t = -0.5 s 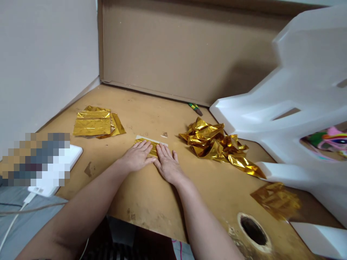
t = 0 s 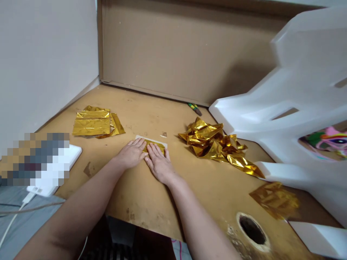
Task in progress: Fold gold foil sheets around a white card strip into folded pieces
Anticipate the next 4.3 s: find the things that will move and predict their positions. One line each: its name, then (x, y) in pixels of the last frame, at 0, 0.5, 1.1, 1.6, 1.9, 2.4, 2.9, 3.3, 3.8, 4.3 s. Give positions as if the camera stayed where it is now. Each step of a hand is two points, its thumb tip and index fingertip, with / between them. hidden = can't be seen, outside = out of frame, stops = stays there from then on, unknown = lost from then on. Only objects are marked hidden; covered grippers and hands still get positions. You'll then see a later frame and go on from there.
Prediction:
left hand: (147, 152)/(146, 143) (137, 145)/(139, 140) (137, 147)/(141, 137) (134, 145)/(141, 135) (133, 146)/(139, 146) (131, 146)/(138, 148) (144, 155)/(148, 159) (145, 155)/(149, 158) (147, 157)/(150, 157) (148, 158)/(149, 158)
right hand: (144, 155)/(146, 145) (157, 152)/(157, 145) (159, 153)/(159, 142) (162, 154)/(162, 141) (163, 155)/(158, 148) (165, 157)/(158, 156) (167, 159)/(157, 158) (157, 161)/(150, 156) stops

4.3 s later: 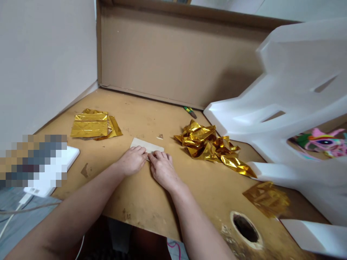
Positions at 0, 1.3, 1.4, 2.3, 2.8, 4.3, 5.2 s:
left hand: (145, 158)/(145, 159) (142, 158)/(140, 156) (141, 157)/(138, 156) (141, 157)/(147, 158) (144, 159)/(148, 157) (138, 157)/(144, 161) (138, 154)/(141, 157)
right hand: (152, 161)/(147, 157) (155, 161)/(151, 160) (156, 162)/(152, 161) (155, 165)/(157, 164) (143, 163)/(146, 157) (159, 161)/(161, 168) (149, 161)/(150, 162)

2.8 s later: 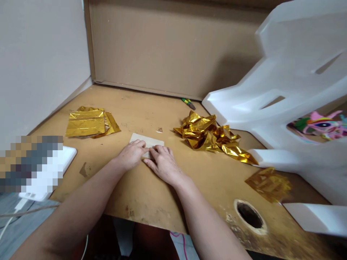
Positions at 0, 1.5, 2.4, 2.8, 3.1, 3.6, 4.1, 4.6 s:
left hand: (144, 154)/(148, 152) (138, 153)/(144, 156) (137, 149)/(141, 153) (132, 146)/(132, 151) (141, 151)/(144, 153) (148, 156)/(151, 156) (140, 148)/(138, 153) (137, 147)/(138, 152)
right hand: (144, 158)/(146, 152) (160, 156)/(162, 162) (150, 156)/(151, 157) (160, 154)/(160, 160) (162, 154)/(161, 161) (152, 154)/(150, 155) (157, 154)/(154, 156) (165, 155)/(163, 162)

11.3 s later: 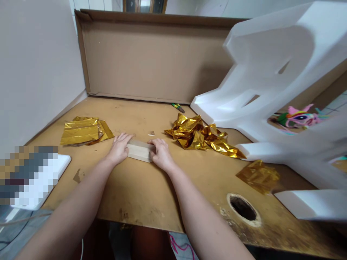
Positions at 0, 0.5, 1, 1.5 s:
left hand: (125, 148)/(134, 136) (132, 153)/(137, 153) (142, 160)/(144, 153) (137, 156)/(137, 148)
right hand: (153, 152)/(145, 144) (146, 156)/(142, 155) (144, 158)/(143, 155) (146, 154)/(144, 153)

